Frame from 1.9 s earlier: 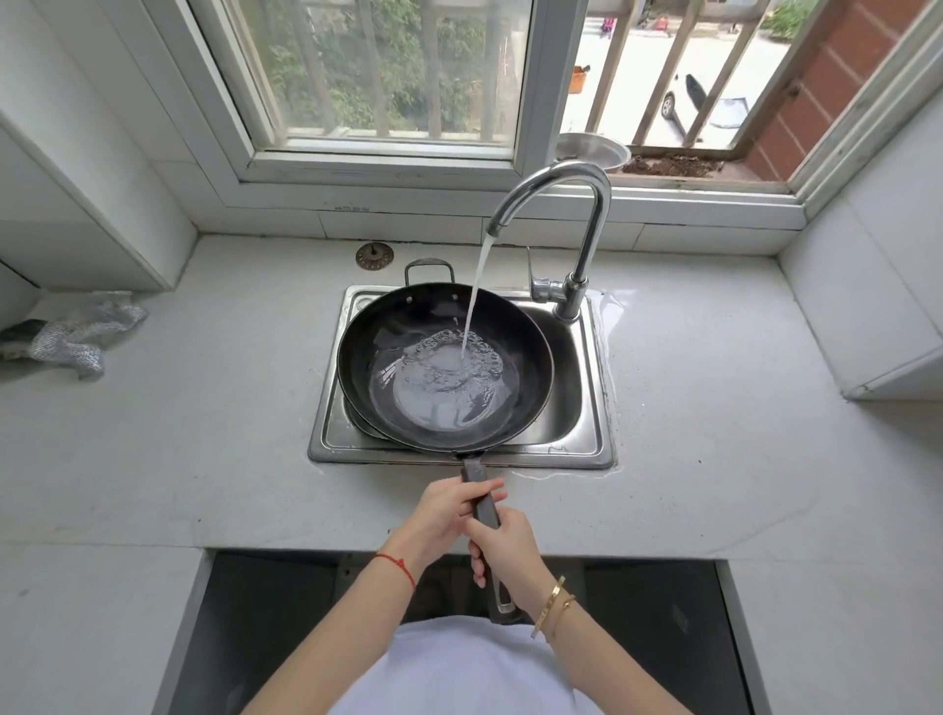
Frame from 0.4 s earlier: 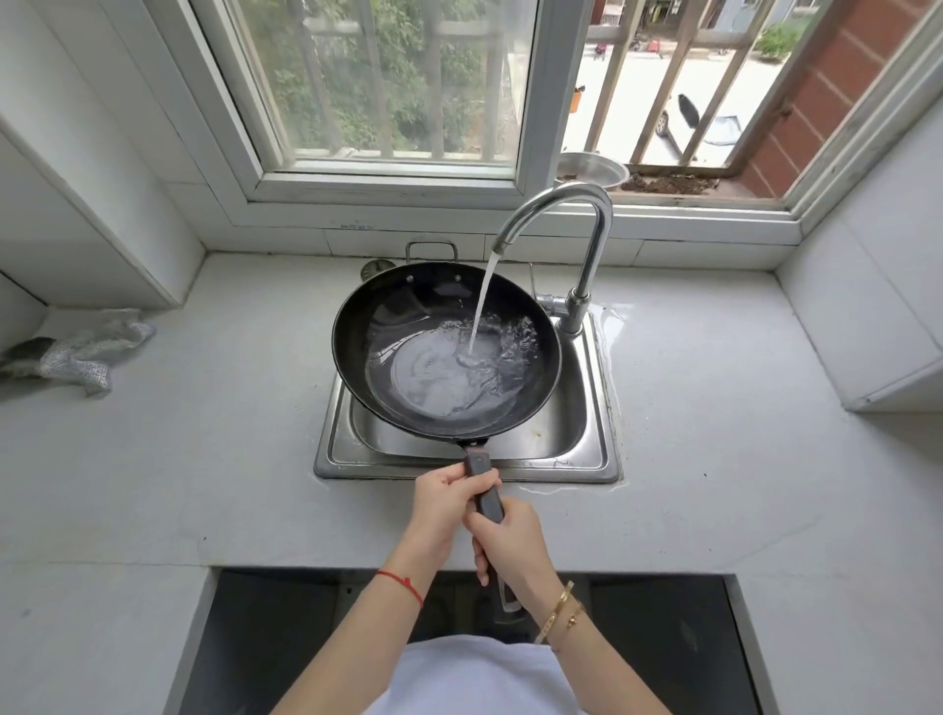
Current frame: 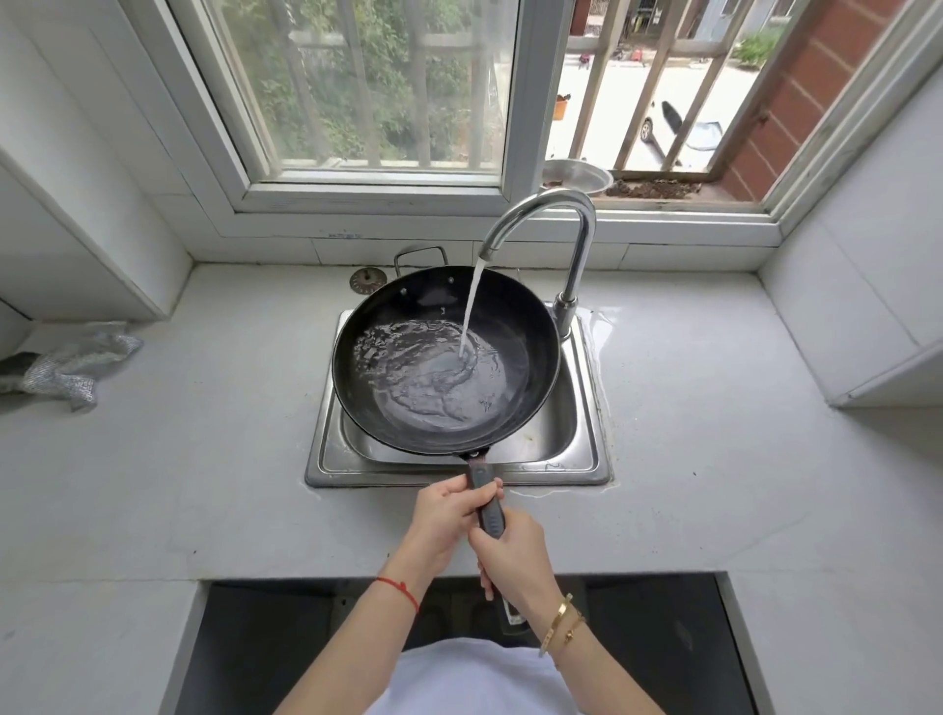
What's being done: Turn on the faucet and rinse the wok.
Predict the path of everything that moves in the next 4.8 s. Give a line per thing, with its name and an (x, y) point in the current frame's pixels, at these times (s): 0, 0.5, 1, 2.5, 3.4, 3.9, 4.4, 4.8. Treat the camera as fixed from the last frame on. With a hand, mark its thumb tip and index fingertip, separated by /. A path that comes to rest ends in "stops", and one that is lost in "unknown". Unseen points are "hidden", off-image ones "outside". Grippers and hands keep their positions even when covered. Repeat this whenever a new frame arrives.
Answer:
black wok with long handle: (446, 361) (438, 364) (432, 371) (427, 378) (416, 345) (431, 355) (453, 360) (464, 347)
left hand: (495, 491)/(499, 482) (490, 490)/(488, 489) (486, 498)/(489, 490) (469, 494)/(483, 497) (455, 474)/(471, 470) (480, 478)/(486, 486) (488, 482)/(485, 485) (494, 466)/(487, 466)
right hand: (476, 524)/(476, 542) (465, 527)/(469, 544) (470, 533)/(473, 545) (468, 537)/(475, 545) (439, 528)/(454, 530) (469, 519)/(478, 528) (472, 528)/(475, 537) (472, 512)/(474, 524)

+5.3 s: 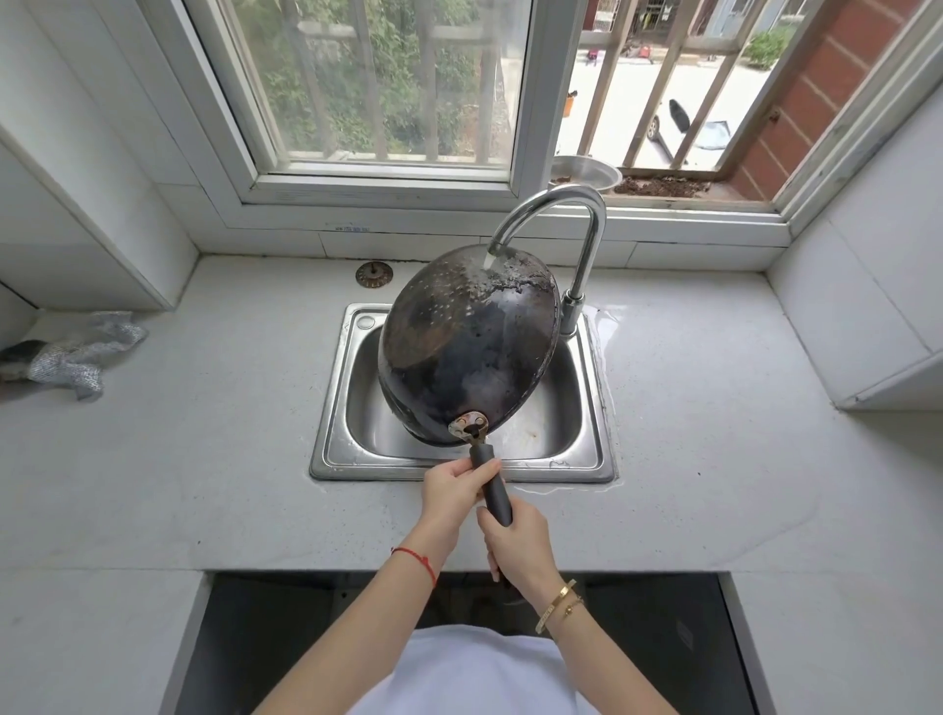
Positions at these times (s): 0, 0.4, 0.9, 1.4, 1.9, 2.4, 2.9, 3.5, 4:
black wok with long handle: (469, 345) (462, 338) (457, 334) (451, 332) (451, 331) (457, 341) (463, 360) (461, 368) (462, 369)
left hand: (500, 465)/(495, 465) (495, 457)/(490, 457) (487, 449)/(482, 450) (482, 447)/(480, 447) (484, 449)/(482, 449) (489, 458)/(485, 455) (495, 478)/(490, 476) (493, 487)/(489, 485) (494, 487)/(490, 485)
right hand: (478, 507)/(481, 516) (474, 499)/(477, 510) (466, 492)/(466, 504) (465, 490)/(465, 502) (468, 490)/(467, 499) (472, 502)/(474, 514) (475, 524)/(477, 536) stops

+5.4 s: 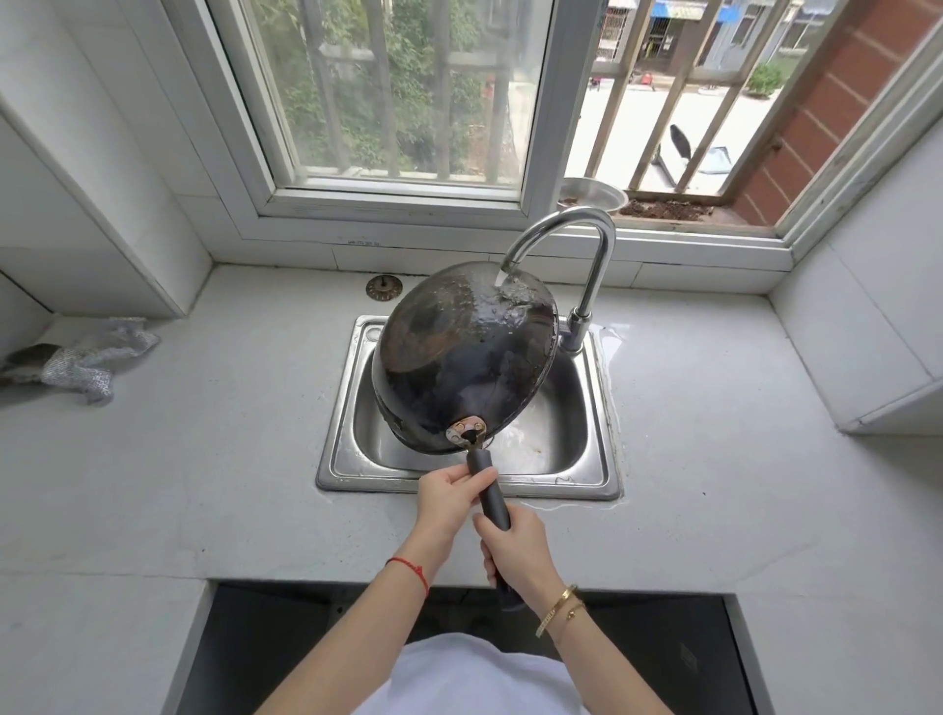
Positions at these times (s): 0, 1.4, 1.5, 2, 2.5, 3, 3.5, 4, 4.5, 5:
black wok with long handle: (464, 355) (459, 344) (455, 342) (459, 338) (480, 357) (442, 353) (439, 343) (459, 357) (451, 370) (450, 375)
left hand: (496, 471)/(491, 466) (490, 458)/(486, 453) (486, 456)/(483, 453) (490, 451)/(487, 451) (509, 475)/(507, 473) (498, 482)/(492, 482) (492, 471)/(496, 464) (505, 490)/(507, 481) (492, 492)/(496, 480) (496, 499)/(499, 490)
right hand: (476, 516)/(478, 529) (469, 501)/(471, 514) (467, 499)/(469, 510) (468, 494)/(469, 508) (489, 516)/(490, 527) (476, 519)/(479, 527) (475, 520)/(481, 533) (485, 521)/(489, 535) (460, 525)/(465, 540) (474, 534)/(472, 545)

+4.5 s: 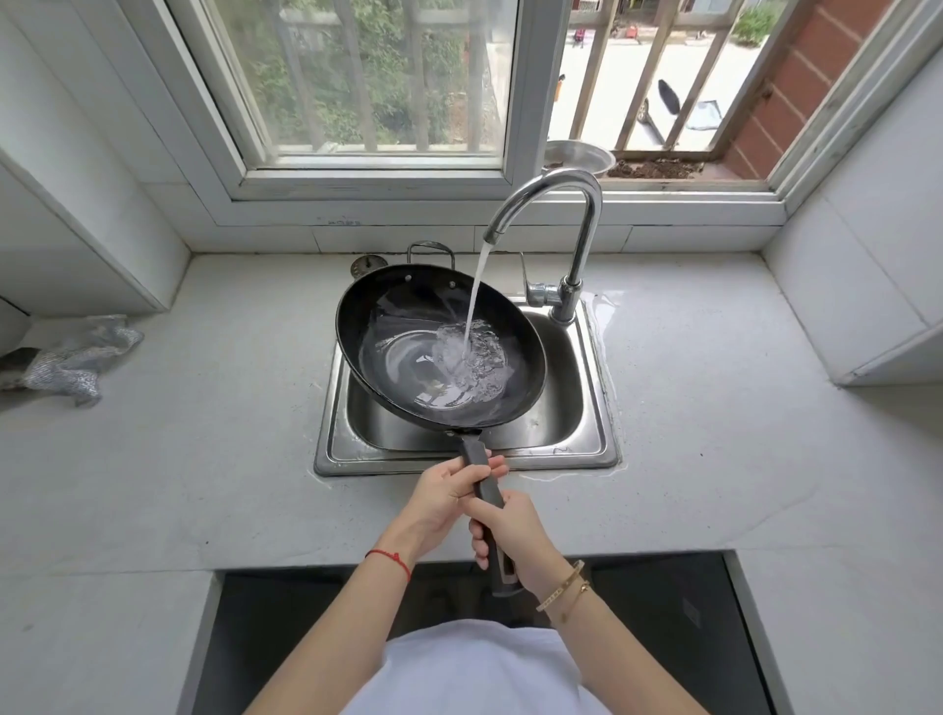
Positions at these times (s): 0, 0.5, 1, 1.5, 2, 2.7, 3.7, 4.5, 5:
black wok with long handle: (441, 348) (440, 353) (441, 341) (428, 353) (440, 343) (428, 358) (442, 368) stops
chrome faucet lever: (529, 283) (529, 283) (529, 283) (529, 283) (529, 283) (529, 283) (529, 283) (523, 261) (529, 268)
left hand: (490, 467)/(493, 455) (494, 473)/(497, 465) (497, 480)/(504, 462) (495, 487)/(495, 476) (493, 476)/(502, 461) (480, 490)/(484, 477) (484, 501)/(489, 490) stops
right hand: (459, 502)/(465, 516) (474, 509)/(472, 520) (481, 509)/(481, 516) (478, 527)/(479, 533) (481, 509)/(479, 517) (465, 520)/(465, 535) (473, 510)/(487, 520) (507, 284)/(512, 257) (520, 278)/(527, 260)

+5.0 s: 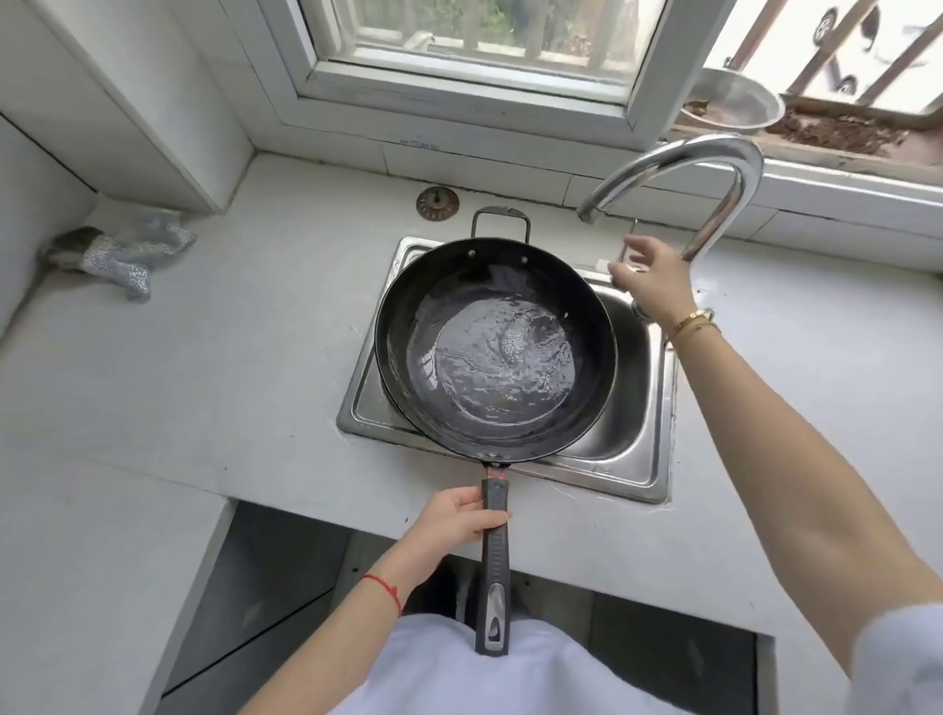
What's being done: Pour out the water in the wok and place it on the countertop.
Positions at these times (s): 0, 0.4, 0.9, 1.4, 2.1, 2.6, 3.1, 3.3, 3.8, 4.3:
black wok with long handle: (495, 351) (493, 354) (488, 362) (489, 368) (461, 368) (466, 352) (444, 336) (442, 338) (456, 325) (492, 313)
left hand: (507, 518)/(510, 502) (502, 507)/(506, 497) (504, 511)/(507, 500) (506, 518)/(517, 504) (500, 524)/(503, 513) (502, 511)/(498, 495) (476, 483)/(478, 475) (471, 481)/(489, 484) (494, 487)/(501, 497) (515, 484)/(506, 487)
right hand: (611, 266)/(626, 241) (549, 475)/(564, 452) (477, 549)/(477, 549) (483, 548)/(479, 564) (480, 571)/(476, 583) (470, 552)/(475, 566) (452, 537)/(455, 547) (450, 537)/(453, 546) (481, 523)/(495, 516) (479, 516)/(476, 541)

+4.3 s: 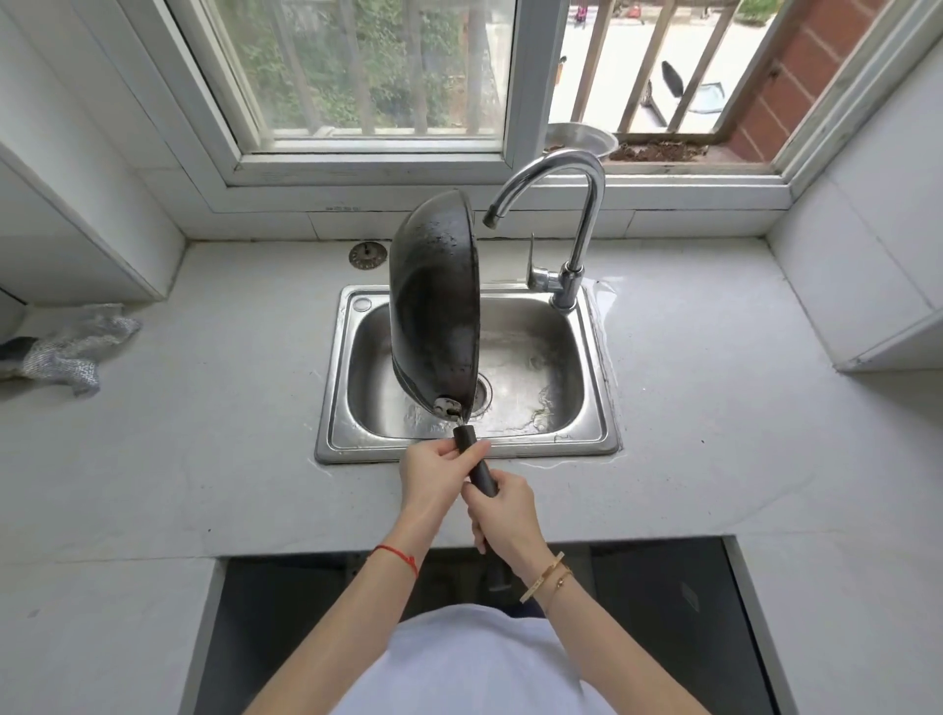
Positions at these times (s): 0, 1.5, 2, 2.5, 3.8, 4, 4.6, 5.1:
black wok with long handle: (436, 308) (369, 239) (360, 253) (361, 241) (354, 314) (332, 330) (278, 380) (418, 470)
left hand: (488, 444)/(482, 450) (429, 424)/(442, 419) (424, 435)/(435, 429) (428, 431)/(437, 423) (474, 458)/(477, 442) (450, 471)/(455, 453) (374, 572)/(391, 542) outside/(479, 710)
right hand: (465, 483)/(468, 502) (401, 476)/(409, 497) (395, 488)/(401, 501) (402, 485)/(411, 498) (463, 522)/(475, 527) (438, 531)/(448, 546) (353, 643)/(353, 652) outside

